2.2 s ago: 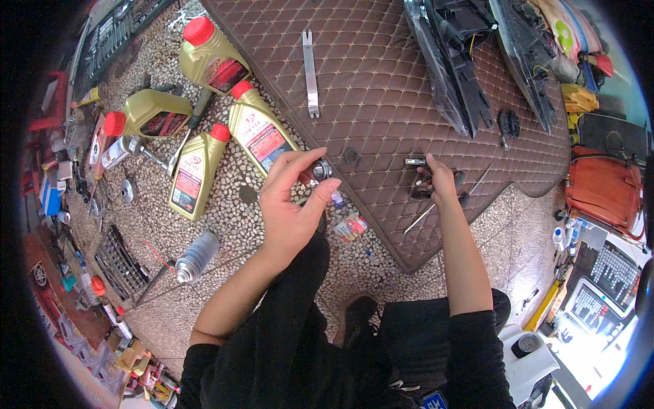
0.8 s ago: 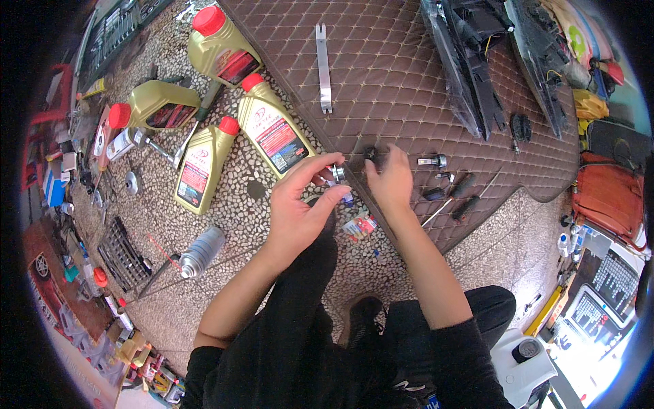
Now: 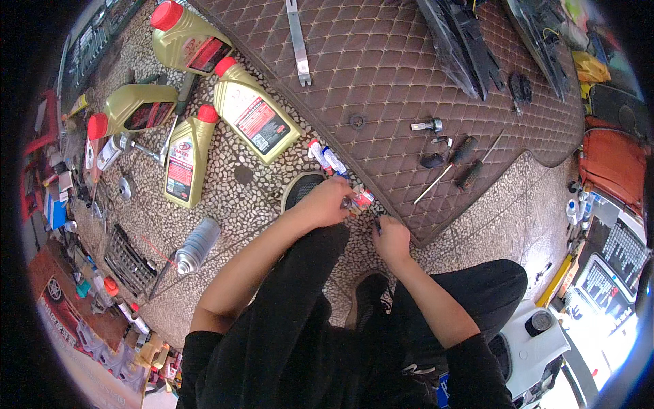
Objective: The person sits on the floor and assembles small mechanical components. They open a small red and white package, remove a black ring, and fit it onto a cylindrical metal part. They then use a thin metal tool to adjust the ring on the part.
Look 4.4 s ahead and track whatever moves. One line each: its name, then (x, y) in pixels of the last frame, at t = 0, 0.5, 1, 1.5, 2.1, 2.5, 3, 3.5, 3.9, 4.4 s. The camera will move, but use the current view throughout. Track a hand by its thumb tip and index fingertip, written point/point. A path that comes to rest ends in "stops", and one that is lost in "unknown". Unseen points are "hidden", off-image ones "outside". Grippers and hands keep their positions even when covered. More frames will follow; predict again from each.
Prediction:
silver metal bulb collar: (331, 179) (338, 187) (343, 193) (349, 181) (339, 174) (337, 170) (350, 174) (364, 178) (371, 186) (368, 189)
black plastic ring: (357, 121) (357, 121) (357, 121) (357, 121) (360, 123) (361, 124) (377, 166) (388, 179) (380, 186) (369, 190)
small blue-handled screwdriver: (377, 224) (382, 229) (392, 222) (402, 193) (365, 111) (376, 128) (379, 175) (393, 191) (355, 207) hidden
left hand: (347, 215)/(350, 198) (337, 216)/(344, 198) (338, 206)/(342, 189) (347, 191)/(353, 175) (339, 184)/(345, 166) (337, 182)/(342, 162) (350, 188)/(356, 161) (361, 196)/(371, 163) (371, 211)/(372, 168) (369, 214)/(368, 169)
right hand: (373, 227)/(381, 224) (378, 230)/(381, 226) (384, 224)/(388, 219) (393, 201)/(393, 195) (354, 131)/(368, 110) (361, 139)/(366, 118) (379, 186)/(381, 151) (389, 202)/(396, 167) (391, 202)/(394, 176) (388, 203)/(384, 183)

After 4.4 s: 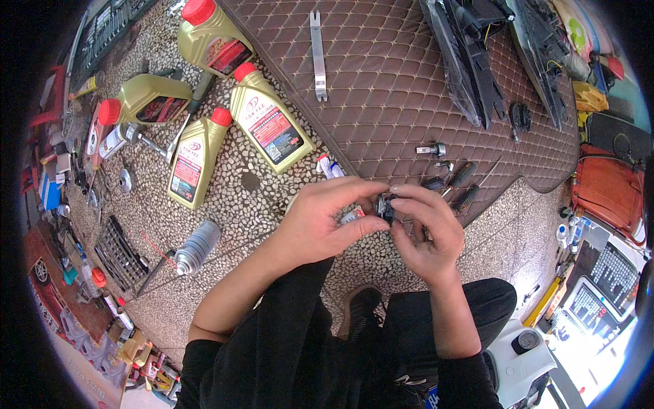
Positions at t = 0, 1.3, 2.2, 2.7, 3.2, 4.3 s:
black plastic ring: (389, 208) (388, 213) (388, 210) (383, 211) (379, 213) (377, 213)
left hand: (381, 229)/(382, 188) (380, 235)/(392, 193) (379, 232)/(385, 191) (375, 229)/(384, 192) (366, 214)/(384, 196) (356, 207)/(384, 196)
right hand: (396, 221)/(396, 202) (392, 229)/(393, 205) (388, 228)/(395, 200) (385, 231)/(392, 199) (381, 230)/(389, 195) (376, 230)/(386, 196)

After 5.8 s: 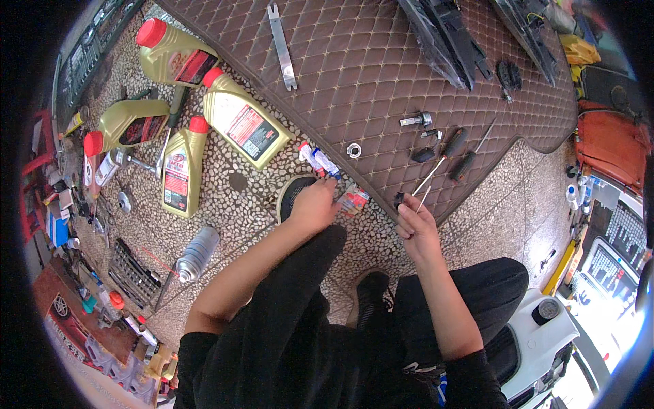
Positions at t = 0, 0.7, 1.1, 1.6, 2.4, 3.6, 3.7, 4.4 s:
black plastic ring: (399, 199) (404, 203) (412, 214) (442, 223) (431, 225) stops
red and white battery package: (353, 199) (356, 203) (354, 208) (370, 188) (377, 189) (380, 190) (380, 190) (383, 183)
small blue-handled screwdriver: (417, 210) (421, 210) (437, 212) (468, 225) (468, 242) (467, 239) (467, 239) (473, 239)
left hand: (336, 206)/(331, 189) (353, 200)/(343, 190) (350, 206)/(346, 203) (366, 194)/(358, 185) (379, 206)/(361, 195) (382, 214)/(356, 206) stops
right hand: (403, 208)/(402, 196) (410, 214)/(405, 198) (415, 228)/(414, 202) (432, 246)/(440, 202) (416, 248)/(442, 207) (418, 249)/(437, 206) (418, 249)/(436, 206) (425, 247)/(439, 204)

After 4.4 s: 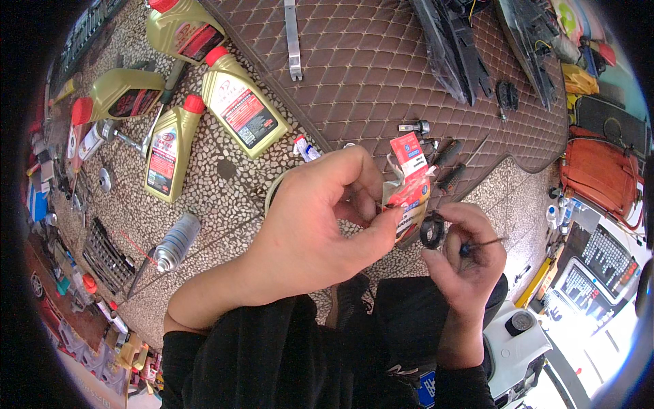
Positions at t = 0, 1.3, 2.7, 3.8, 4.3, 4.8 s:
black plastic ring: (432, 231) (429, 223) (429, 219) (422, 219) (421, 214) (419, 211)
left hand: (395, 217)/(369, 204) (390, 219)/(370, 207) (403, 218)/(383, 203) (392, 213)/(376, 197) stops
right hand: (423, 253)/(441, 212) (423, 248)/(438, 205) (429, 231)/(439, 209) (427, 235)/(436, 207) (426, 227)/(435, 202) (426, 228)/(434, 199)

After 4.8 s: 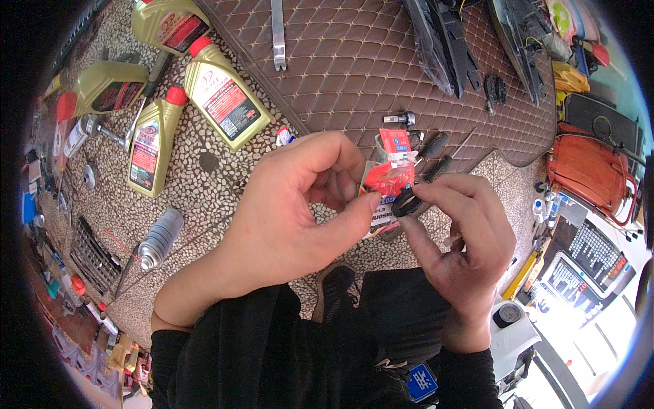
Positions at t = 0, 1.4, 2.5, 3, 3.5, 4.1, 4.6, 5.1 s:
black plastic ring: (406, 202) (409, 206) (408, 209) (411, 216) (418, 217) (424, 218) (419, 214) (418, 216)
small blue-handled screwdriver: hidden hidden hidden (454, 258) (466, 222) (453, 216) (455, 219) (458, 218)
right hand: (413, 220)/(421, 190) (411, 231)/(423, 192) (415, 233)/(426, 191) (417, 235)/(425, 203) (419, 246)/(426, 197) (441, 235)/(417, 195) (421, 236)/(416, 190) (422, 233)/(416, 192)

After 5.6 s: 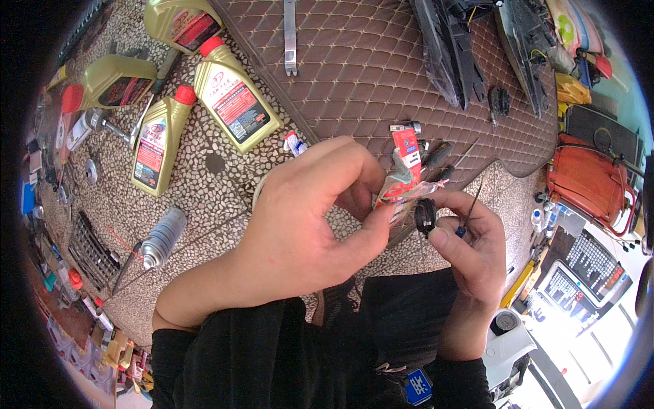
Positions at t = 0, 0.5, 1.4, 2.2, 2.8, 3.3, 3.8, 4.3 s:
black plastic ring: (425, 217) (419, 211) (427, 213) (413, 210) (443, 219) (434, 224) (412, 224) (418, 221)
small blue-handled screwdriver: (464, 225) (462, 224) (465, 219) (462, 231) (476, 216) (470, 228) (442, 275) (464, 261)
left hand: (384, 215)/(369, 199) (388, 214)/(376, 196) (385, 211)/(374, 193) (392, 202)/(376, 187) (389, 205)/(375, 189) (385, 211)/(371, 193) (383, 215)/(371, 194) (381, 217)/(365, 198)
right hand: (426, 234)/(427, 198) (421, 233)/(425, 196) (429, 233)/(428, 200) (418, 235)/(426, 196) (462, 225)/(439, 205) (438, 247)/(435, 203) (419, 239)/(420, 211) (422, 239)/(432, 209)

